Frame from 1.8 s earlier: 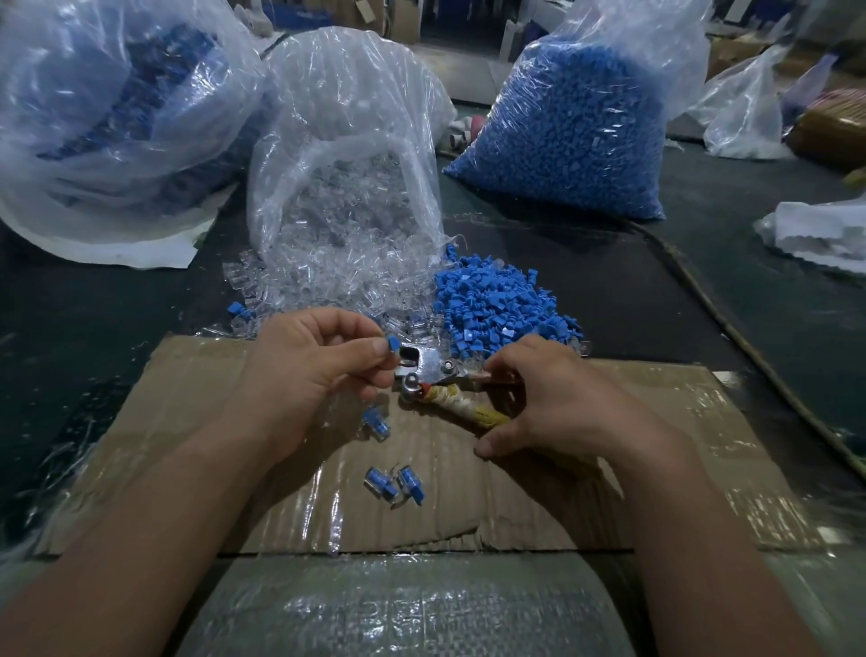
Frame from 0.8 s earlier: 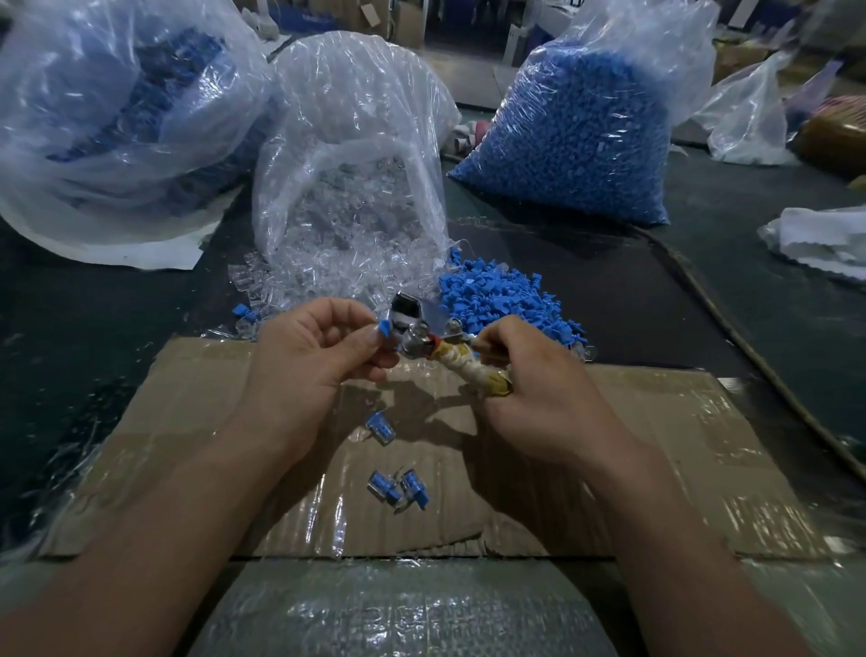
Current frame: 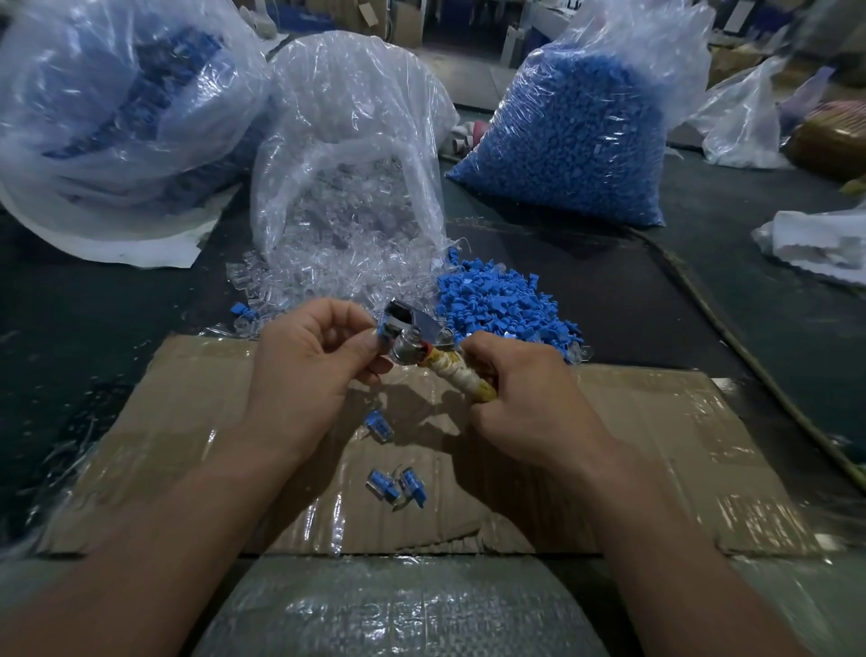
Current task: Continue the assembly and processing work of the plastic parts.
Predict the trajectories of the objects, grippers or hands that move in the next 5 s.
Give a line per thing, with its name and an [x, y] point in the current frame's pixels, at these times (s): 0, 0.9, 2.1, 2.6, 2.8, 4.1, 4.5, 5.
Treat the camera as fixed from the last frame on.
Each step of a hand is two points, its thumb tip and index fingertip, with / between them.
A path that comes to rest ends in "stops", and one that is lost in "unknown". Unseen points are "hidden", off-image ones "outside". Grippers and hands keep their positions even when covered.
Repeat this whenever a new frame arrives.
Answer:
pliers with yellow-wrapped and red handles: [444, 352] [458, 391] stops
small blue and clear plastic connector: [382, 332] [378, 367] [371, 506] stops
small blue and clear plastic connector: hidden hidden hidden [364, 339] [373, 329] [397, 344] [409, 347] [416, 349]
left hand: [380, 335]/[382, 331] [369, 372]/[382, 358] [356, 344]/[355, 345] [376, 347]/[387, 317] [383, 344]/[392, 304] [392, 352]/[393, 343] [402, 354]/[401, 341] [411, 359]/[417, 346]
right hand: [449, 393]/[447, 374] [469, 441]/[468, 397] [449, 434]/[466, 356] [520, 321]/[521, 321] [520, 321]/[518, 308] [510, 301]/[507, 309] [418, 337]/[414, 340] [407, 353]/[422, 366]

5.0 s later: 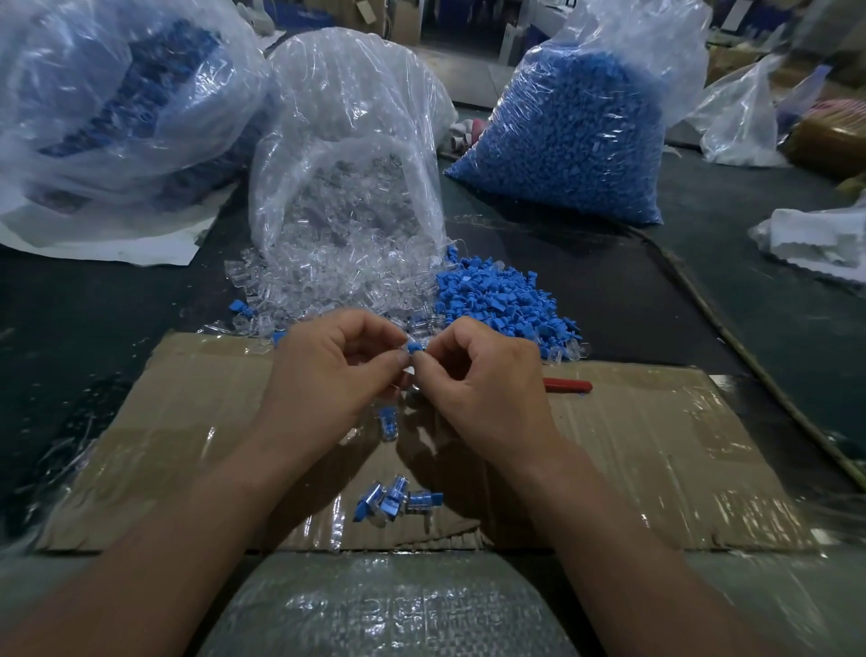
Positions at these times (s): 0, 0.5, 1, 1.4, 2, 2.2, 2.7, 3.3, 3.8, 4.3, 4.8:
pliers with yellow-wrapped and red handles: [460, 386] [460, 386] [460, 386] [460, 386] [460, 390] [459, 387] [468, 332] [446, 344] [448, 345] [452, 367] [457, 383]
small blue and clear plastic connector: [413, 347] [410, 348] [413, 359] [413, 367] [393, 341] [392, 340] [384, 329] [380, 322] [385, 321] [381, 319] [420, 461]
left hand: [408, 356]/[414, 343] [405, 357]/[404, 348] [404, 372]/[415, 361] [407, 378]/[409, 368] [385, 352]/[387, 346] [385, 353]/[387, 345] [377, 340]/[377, 330] [376, 329]/[375, 320] [378, 327]/[384, 320] [377, 325]/[378, 318] [434, 446]/[432, 435]
right hand: [404, 350]/[419, 364] [402, 358]/[399, 324] [407, 367]/[404, 323] [402, 379]/[402, 338] [470, 456]/[481, 365] [469, 434]/[480, 375] [485, 372]/[488, 350] [456, 387]/[459, 359] [456, 389]/[457, 373] [471, 403]/[456, 369] [442, 434]/[463, 362]

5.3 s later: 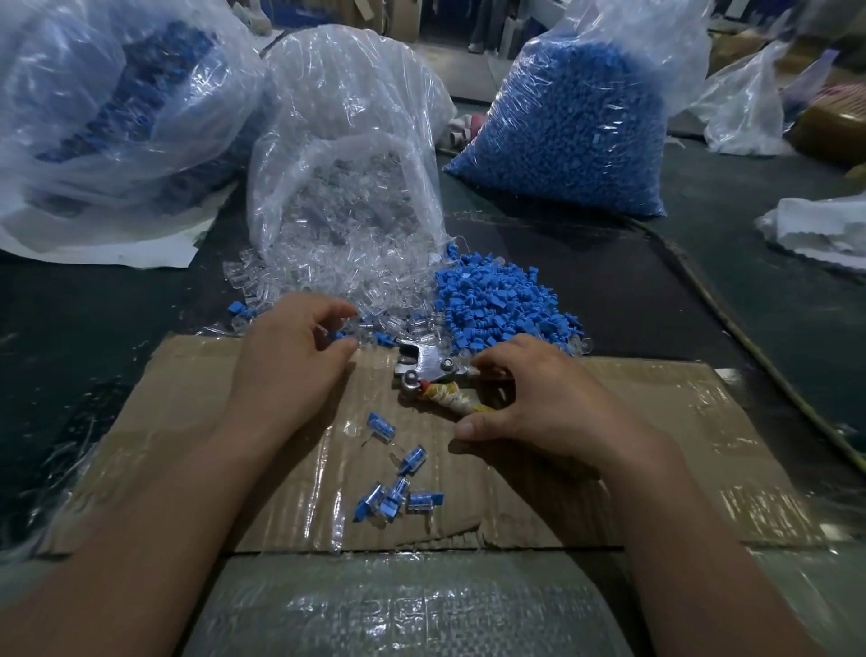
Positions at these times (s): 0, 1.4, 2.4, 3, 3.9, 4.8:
small blue and clear plastic connector: hidden [390, 347] [398, 343] [420, 353] stops
left hand: [352, 334]/[354, 297] [380, 337]/[387, 334] [390, 344]/[395, 337] [407, 358]/[415, 347] [412, 364]/[414, 350] [407, 374]/[414, 362]
right hand: [442, 430]/[460, 349] [478, 327]/[467, 318] [464, 328]/[444, 309] [398, 369]/[396, 334] [403, 376]/[398, 326] [413, 369]/[412, 332]

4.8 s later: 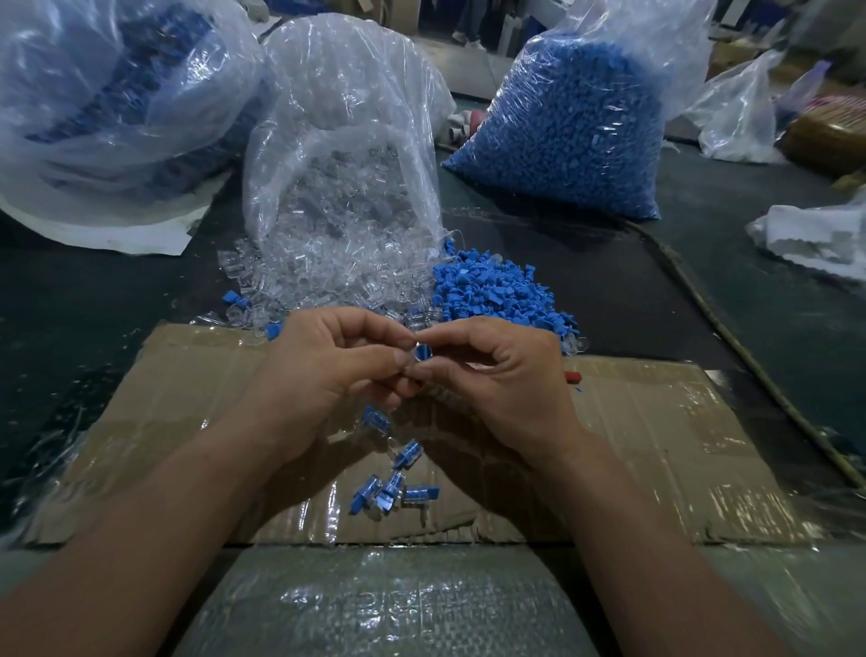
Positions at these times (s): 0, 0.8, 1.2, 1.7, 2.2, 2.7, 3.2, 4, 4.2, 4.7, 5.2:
pliers with yellow-wrapped and red handles: [451, 378] [451, 378] [450, 382] [453, 351] [444, 331] [441, 338] [439, 338] [450, 376] [449, 377] stops
small blue and clear plastic connector: [421, 352] [411, 349] [398, 335] [384, 321] [376, 311] [376, 314] [375, 314] [432, 437] [433, 475] [440, 471] [440, 471]
left hand: [407, 367]/[415, 356] [403, 361]/[404, 349] [391, 344]/[392, 335] [374, 332]/[377, 319] [367, 316]/[370, 306] [370, 320]/[375, 312] [367, 318]/[374, 312] [431, 425]/[438, 414] [437, 437]/[440, 431] [368, 334]/[359, 290] [367, 334]/[356, 311]
right hand: [413, 362]/[413, 326] [437, 361]/[445, 310] [469, 452]/[476, 357] [482, 383]/[479, 370] [463, 380]/[458, 347] [458, 386]/[454, 355] [450, 384]/[448, 363] [447, 432]/[461, 354] [444, 438]/[456, 351] [445, 400]/[457, 346] [477, 345]/[489, 323]

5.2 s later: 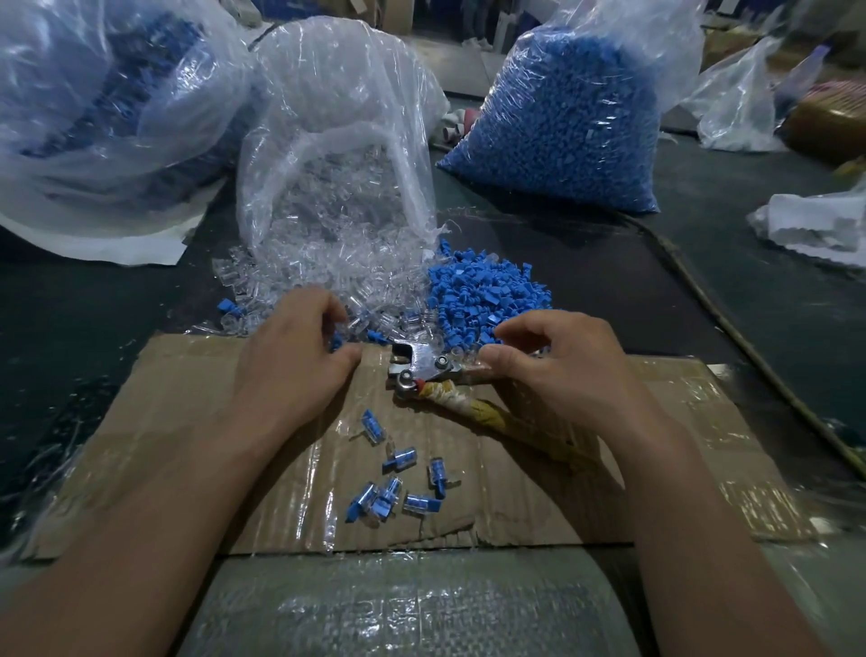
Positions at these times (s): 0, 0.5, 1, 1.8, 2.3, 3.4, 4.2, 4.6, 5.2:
small blue and clear plastic connector: hidden hidden [361, 323] [377, 331] [382, 326] [384, 327] [396, 339] [400, 345] [401, 348]
left hand: [362, 338]/[349, 316] [358, 328]/[356, 322] [383, 340]/[380, 307] [368, 327]/[375, 325] [376, 332]/[387, 319] [376, 333]/[387, 322] [389, 344]/[389, 337] [396, 352]/[398, 339] [397, 357]/[398, 347]
right hand: [471, 347]/[484, 324] [484, 337]/[492, 333] [529, 318]/[524, 323] [494, 333]/[496, 334] [495, 328]/[491, 330] [485, 323]/[486, 345] [424, 327]/[409, 311] [412, 344]/[394, 325] [399, 357]/[392, 313]

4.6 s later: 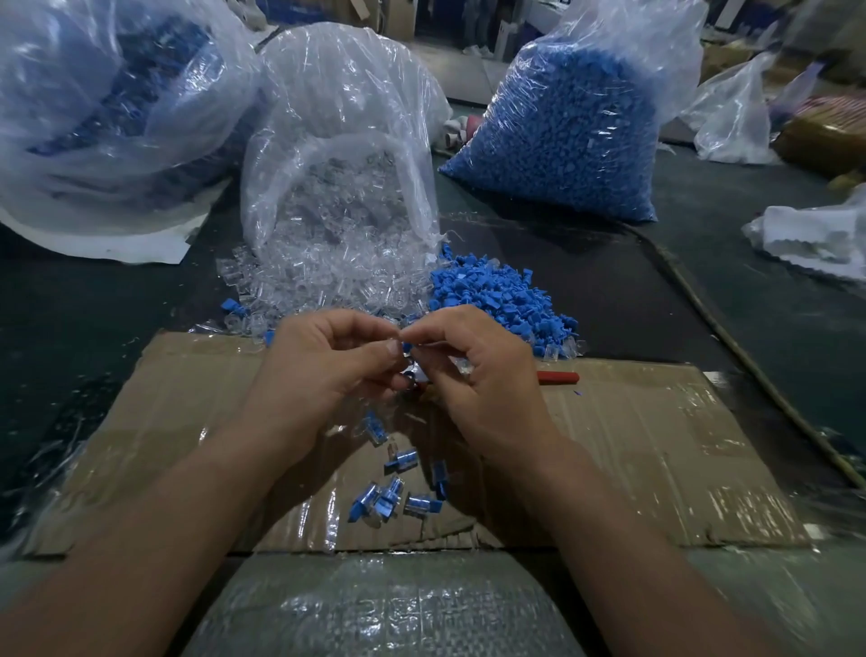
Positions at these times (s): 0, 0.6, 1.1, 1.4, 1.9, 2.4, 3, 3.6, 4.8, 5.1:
pliers with yellow-wrapped and red handles: [448, 382] [448, 382] [448, 382] [448, 382] [448, 382] [448, 382] [448, 388] [452, 373] [444, 349] [442, 350]
small blue and clear plastic connector: [405, 347] [406, 350] [406, 350] [405, 357] [406, 358] [408, 359] [392, 342] [379, 328] stops
left hand: [401, 354]/[402, 341] [402, 359]/[403, 349] [400, 364]/[404, 353] [400, 364]/[407, 355] [404, 365]/[413, 353] [404, 368]/[408, 362] [386, 353]/[393, 346] [370, 340]/[374, 331] [374, 329]/[382, 324] [372, 330]/[380, 325]
right hand: [416, 346]/[399, 327] [403, 359]/[397, 316] [408, 359]/[403, 326] [404, 363]/[399, 333] [408, 361]/[401, 331] [414, 358]/[404, 332] [469, 397]/[475, 350] [473, 394]/[466, 371] [444, 387]/[446, 369] [443, 386]/[450, 379]

